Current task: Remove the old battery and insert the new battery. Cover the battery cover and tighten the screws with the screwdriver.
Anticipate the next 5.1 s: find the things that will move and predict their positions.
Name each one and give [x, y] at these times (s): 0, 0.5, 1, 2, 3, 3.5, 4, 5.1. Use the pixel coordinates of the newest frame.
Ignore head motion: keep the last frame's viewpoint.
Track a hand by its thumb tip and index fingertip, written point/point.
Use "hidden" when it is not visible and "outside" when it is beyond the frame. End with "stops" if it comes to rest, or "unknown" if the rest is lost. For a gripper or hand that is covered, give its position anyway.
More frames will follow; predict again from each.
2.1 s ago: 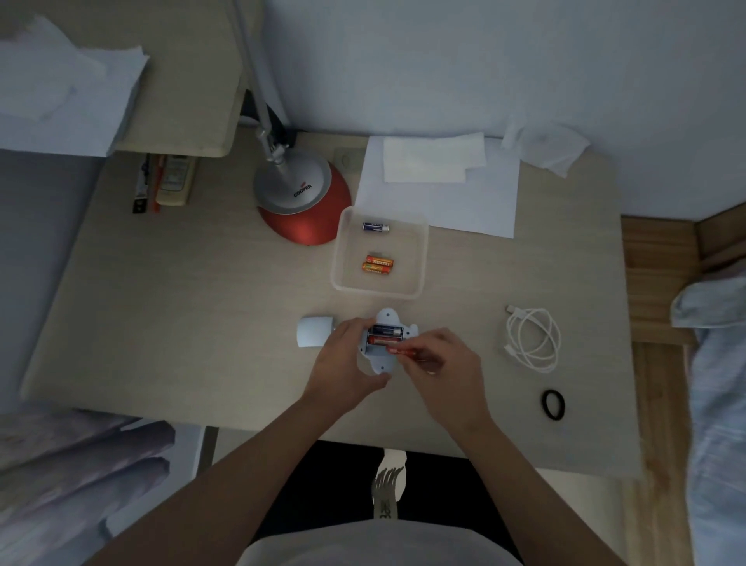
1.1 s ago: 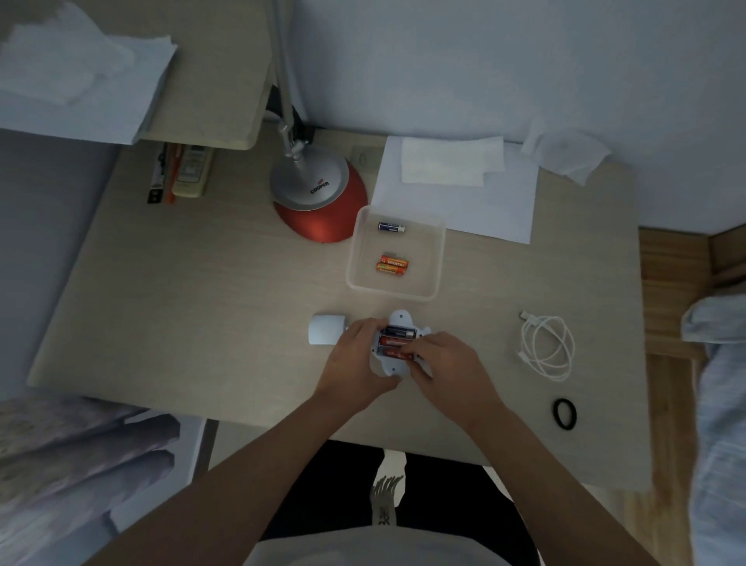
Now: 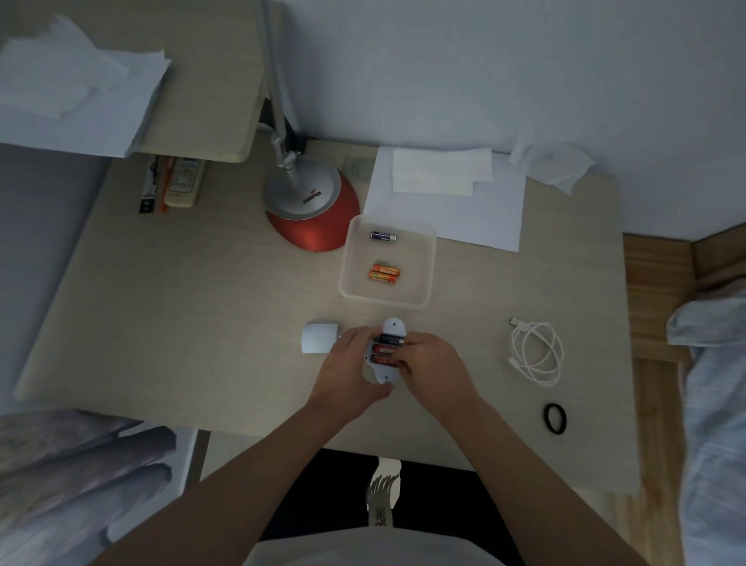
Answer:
white battery cover: [319, 338] [319, 338] [319, 338] [327, 339] [389, 348] stops
left hand: [394, 384]/[384, 336] [394, 385]/[383, 336] [394, 382]/[381, 336] [328, 356]/[332, 324] [392, 363]/[400, 329] stops
right hand: [393, 364]/[388, 363] [407, 364]/[402, 357] [407, 369]/[410, 333] [411, 371]/[410, 335] [413, 371]/[411, 335] [411, 371]/[410, 336] [407, 350]/[408, 335] [437, 373]/[450, 351]

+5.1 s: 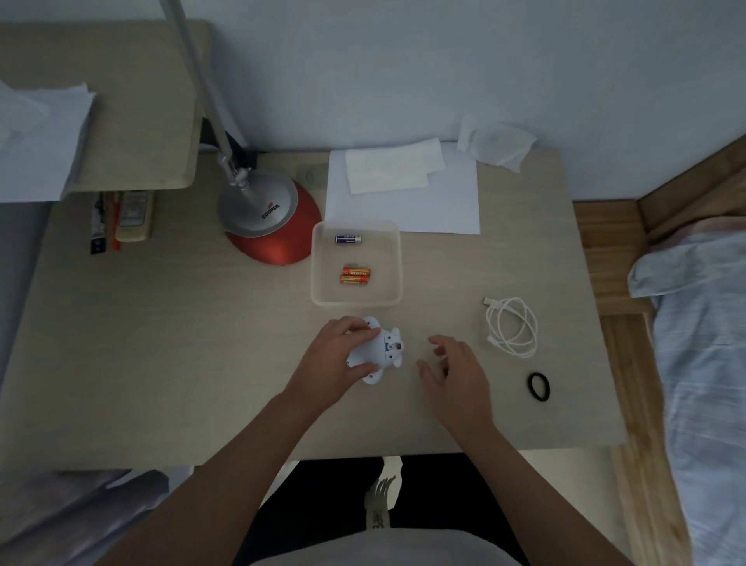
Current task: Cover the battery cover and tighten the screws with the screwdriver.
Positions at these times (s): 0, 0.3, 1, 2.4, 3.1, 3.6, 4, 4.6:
black-handled screwdriver: [445, 369] [449, 375] [433, 360] [413, 346] hidden hidden [396, 345] hidden
right hand: [421, 364]/[430, 341] [439, 378]/[453, 373] [429, 357]/[431, 350] [412, 347]/[411, 348] [396, 351]/[397, 329] [403, 340]/[402, 328] [399, 335]/[407, 341] [400, 330]/[407, 335]

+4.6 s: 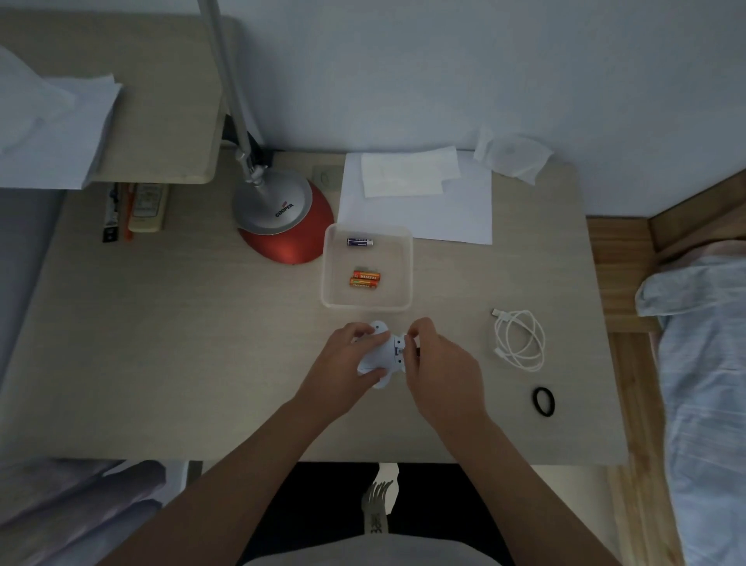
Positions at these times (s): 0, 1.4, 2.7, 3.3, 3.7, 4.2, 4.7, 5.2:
black-handled screwdriver: hidden [413, 349] [418, 351] [417, 351] [450, 354] [451, 360] [449, 358] [458, 365]
right hand: [409, 337]/[415, 342] [409, 356]/[411, 338] [409, 354]/[416, 350] [414, 351]/[418, 354] [447, 355]/[450, 356] [445, 365]/[451, 364] [443, 365]/[451, 364] [488, 373]/[493, 368]

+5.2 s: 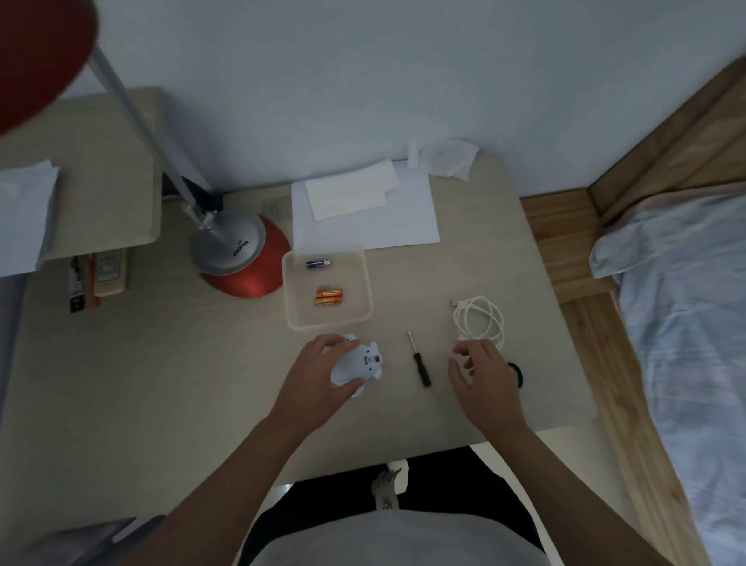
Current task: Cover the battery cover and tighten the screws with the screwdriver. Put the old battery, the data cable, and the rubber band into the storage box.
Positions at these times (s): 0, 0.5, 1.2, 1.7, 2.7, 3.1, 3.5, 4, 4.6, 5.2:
black-handled screwdriver: [418, 362] [418, 362] [418, 362] [418, 362] [418, 362] [418, 362] [418, 362] [418, 362] [416, 353] [457, 373]
coiled white data cable: [478, 322] [478, 322] [487, 324] [481, 325] [319, 282] [322, 288] [326, 292] [323, 296] [323, 296] [345, 298]
black rubber band: [515, 375] [515, 375] [514, 375] [514, 373] [380, 287] [354, 291] [353, 282] [358, 282] [358, 282] [384, 292]
clear plastic storage box: [328, 287] [328, 287] [328, 287] [328, 287] [328, 287] [328, 287] [328, 287] [328, 287] [329, 285] [351, 290]
left hand: [362, 380]/[357, 340] [466, 357]/[459, 304] [491, 351]/[492, 299] [480, 354]/[488, 304] [335, 305]/[308, 254] [337, 301]/[312, 264] [348, 305]/[313, 267] [287, 312]/[269, 295] [293, 307]/[292, 288] [303, 301]/[303, 279]
right hand: [453, 361]/[457, 355] [516, 384]/[530, 360] [510, 379]/[517, 359] [517, 382]/[518, 371] [378, 291]/[374, 272] [348, 291]/[349, 272] [352, 296]/[357, 273] [413, 320]/[418, 301] [418, 363]/[418, 344] [451, 374]/[454, 350]

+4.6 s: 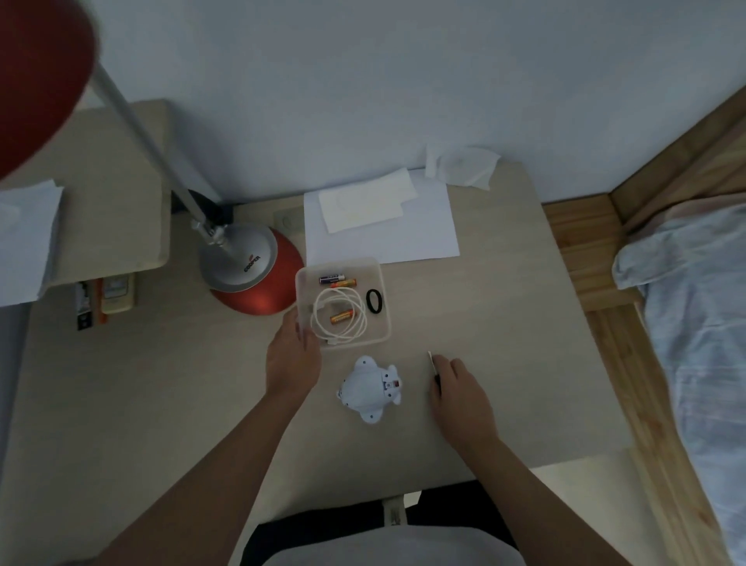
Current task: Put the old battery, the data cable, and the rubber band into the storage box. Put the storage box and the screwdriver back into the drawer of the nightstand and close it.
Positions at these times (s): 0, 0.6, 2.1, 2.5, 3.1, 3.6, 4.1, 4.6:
black-handled screwdriver: [436, 376] [483, 403] hidden hidden hidden hidden hidden hidden
coiled white data cable: [339, 315] [363, 320] hidden hidden hidden hidden hidden hidden
black rubber band: [374, 301] [403, 311] hidden hidden hidden hidden hidden hidden
clear plastic storage box: [344, 303] [369, 312] hidden hidden hidden hidden hidden hidden
left hand: [306, 328]/[305, 306] [319, 325]/[319, 300] unknown
right hand: [438, 386]/[437, 365] [476, 402]/[478, 375] unknown

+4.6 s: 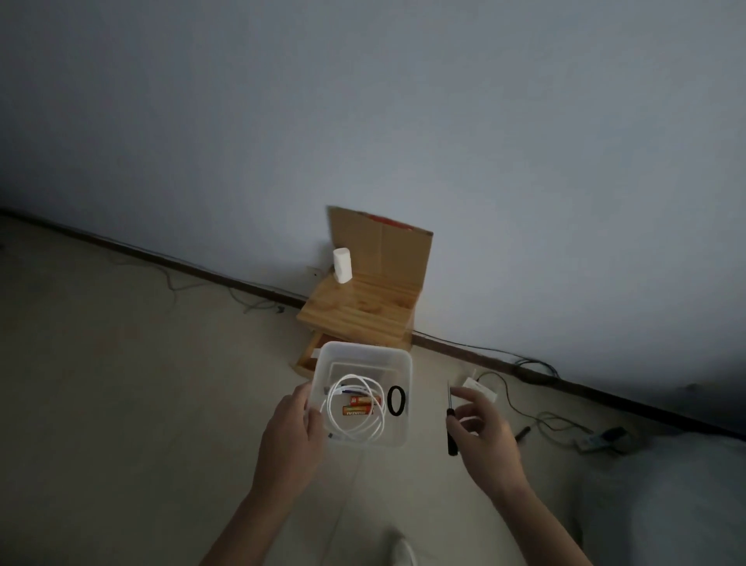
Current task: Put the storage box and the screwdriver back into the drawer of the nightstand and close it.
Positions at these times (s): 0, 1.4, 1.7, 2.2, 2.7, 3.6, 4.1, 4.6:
black-handled screwdriver: [451, 420] [355, 354] [361, 367] [365, 373] [362, 377] [353, 374] stops
coiled white data cable: [354, 408] [319, 345] [329, 358] [333, 361] [334, 364] [330, 359] stops
black rubber band: [396, 400] [338, 352] [347, 364] stops
clear plastic storage box: [361, 394] [324, 342] [333, 355] [336, 358] [336, 362] [330, 355] stops
wooden nightstand drawer: [312, 354] [312, 354] [312, 354] [312, 354] [312, 354] [312, 354] [341, 366] [339, 363]
left hand: [312, 407]/[318, 385] [302, 342]/[308, 335] [316, 355]/[321, 349] [321, 357]/[325, 353] [321, 362]/[321, 351] [331, 335]/[330, 326] [341, 340]/[346, 325] [339, 337]/[345, 325]
right hand: [449, 421]/[449, 397] [353, 353]/[358, 342] [359, 367]/[363, 356] [362, 372]/[367, 364] [360, 379]/[365, 374] [321, 387]/[325, 394] [328, 378]/[329, 384] [331, 377]/[326, 383]

